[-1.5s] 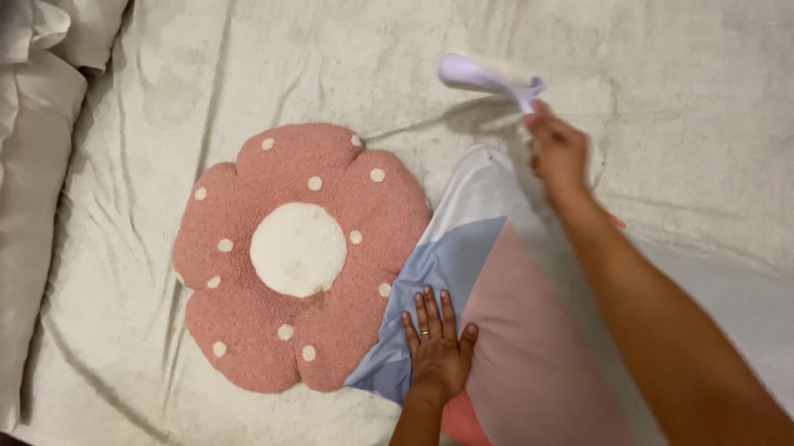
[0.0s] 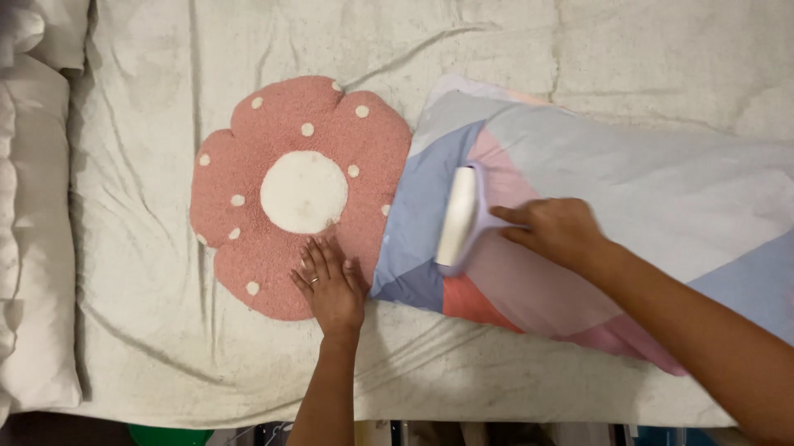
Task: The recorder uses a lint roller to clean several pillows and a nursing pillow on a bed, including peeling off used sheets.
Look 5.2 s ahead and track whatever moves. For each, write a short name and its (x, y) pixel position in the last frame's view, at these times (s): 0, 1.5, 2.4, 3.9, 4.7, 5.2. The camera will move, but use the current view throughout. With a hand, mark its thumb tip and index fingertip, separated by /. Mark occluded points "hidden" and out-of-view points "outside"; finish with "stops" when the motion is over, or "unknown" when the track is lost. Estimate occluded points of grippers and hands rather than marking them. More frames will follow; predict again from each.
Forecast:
lavender and white lint roller: (462, 218) (690, 308) (730, 128) outside outside (785, 285)
pastel geometric patterned pillow: (608, 221) (608, 221) (608, 221) (614, 243) (739, 270) (607, 239)
left hand: (347, 261)/(320, 239) (538, 239)/(523, 206) (582, 260)/(565, 221) (536, 281)/(547, 265) (681, 88)/(686, 82) (581, 283)/(566, 239)
right hand: (503, 235)/(495, 212) (699, 384)/(723, 353) (739, 176)/(758, 153) (743, 365)/(770, 348) outside outside

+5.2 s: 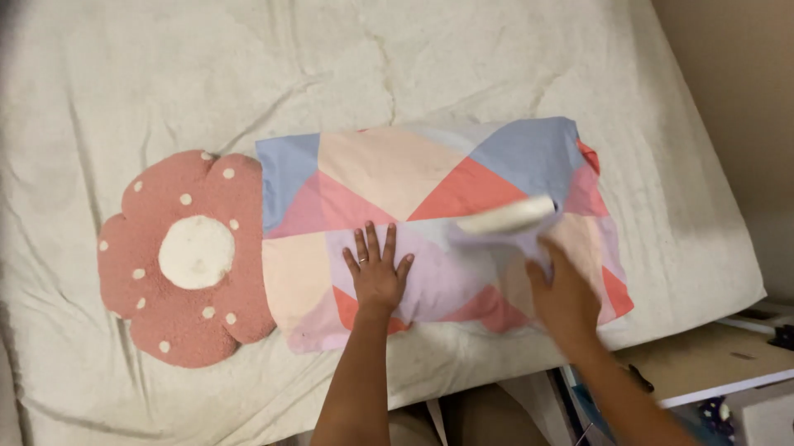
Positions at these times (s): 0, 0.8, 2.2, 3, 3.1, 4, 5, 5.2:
lavender and white lint roller: (506, 219) (476, 141) (282, 245) (364, 169) (345, 171) (486, 181) (529, 68) (575, 126)
left hand: (410, 258)/(390, 228) (389, 260)/(363, 237) (261, 314)/(223, 307) (350, 272)/(316, 260) (352, 271)/(319, 260) (356, 249)/(321, 235) (423, 217)/(403, 189) (425, 216)/(407, 187)
right hand: (529, 263)/(542, 241) (490, 181)/(505, 159) (317, 258)/(318, 232) (388, 173)/(392, 157) (366, 172)/(369, 155) (493, 235)/(509, 213) (551, 120)/(555, 108) (585, 191)/(566, 201)

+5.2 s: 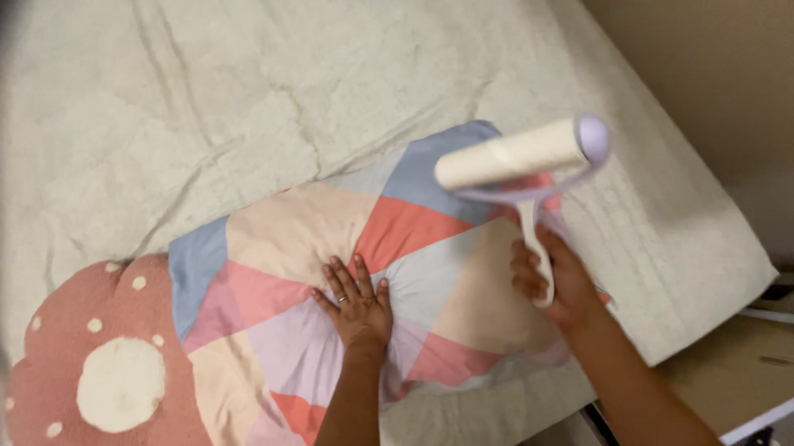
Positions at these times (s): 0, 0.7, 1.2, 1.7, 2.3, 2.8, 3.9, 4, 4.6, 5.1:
lavender and white lint roller: (516, 156) (615, 195) (627, 205) stops
pastel geometric patterned pillow: (382, 282) (382, 282) (384, 267) (385, 281) outside hidden hidden hidden outside outside
left hand: (383, 282)/(355, 256) (381, 296)/(346, 259) (262, 327)/(223, 354) (211, 337)/(218, 341) outside unknown
right hand: (545, 228)/(527, 242) (609, 250)/(639, 231) (544, 240)/(560, 229) (538, 225)/(526, 230) (301, 359)/(298, 309) unknown

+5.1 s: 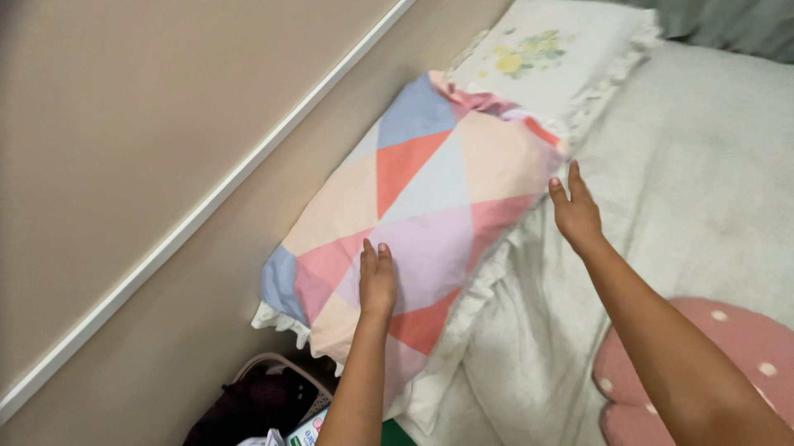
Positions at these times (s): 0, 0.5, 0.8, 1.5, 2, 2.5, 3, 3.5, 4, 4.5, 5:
left hand: (384, 245)/(364, 239) (514, 296)/(512, 275) outside/(663, 393) outside outside outside unknown
right hand: (552, 178)/(577, 157) outside outside unknown

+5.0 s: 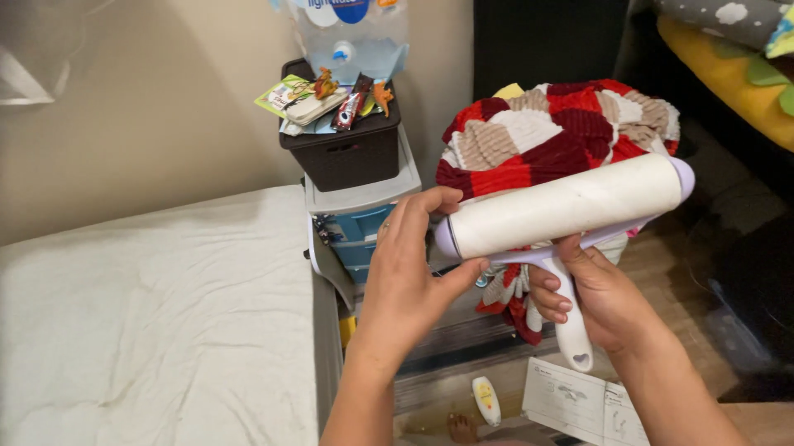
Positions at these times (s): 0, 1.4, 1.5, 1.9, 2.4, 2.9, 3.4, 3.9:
lavender and white lint roller: (563, 207) (520, 188) (518, 185) (525, 173) (548, 199) (565, 186) (601, 230) outside
white used lint sheet: hidden hidden hidden hidden (494, 185) (507, 152) (572, 133) (782, 128)
left hand: (479, 264)/(451, 197) (412, 196)/(409, 181) (414, 192)/(410, 178) (427, 174)/(426, 161) (436, 83)/(438, 76) (502, 132)/(501, 129) (553, 47)/(547, 47) (764, 9)/(750, 13)
right hand: (576, 233)/(528, 250) (537, 231)/(511, 244) (537, 230)/(510, 240) (543, 219)/(522, 238) (545, 236)/(540, 238) (563, 225)/(556, 234) (600, 259)/(594, 255) (788, 317)/(778, 315)

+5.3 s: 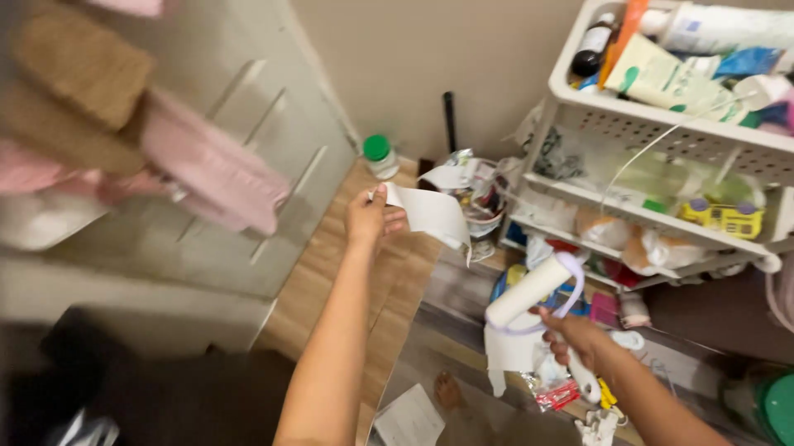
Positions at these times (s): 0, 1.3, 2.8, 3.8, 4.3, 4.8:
lavender and white lint roller: (531, 291) (527, 241) (554, 265) (546, 195) (430, 148) (176, 312)
white used lint sheet: (432, 214) (518, 152) (544, 129) (534, 107) (443, 96) hidden
left hand: (382, 186)/(388, 188) (508, 147)/(505, 154) (579, 151)/(580, 139) (524, 115)/(522, 115) (305, 165)/(320, 159) outside
right hand: (541, 311)/(530, 313) (530, 252)/(525, 258) (555, 276)/(554, 295) (548, 209)/(545, 228) (435, 183)/(431, 172) (221, 351)/(201, 330)

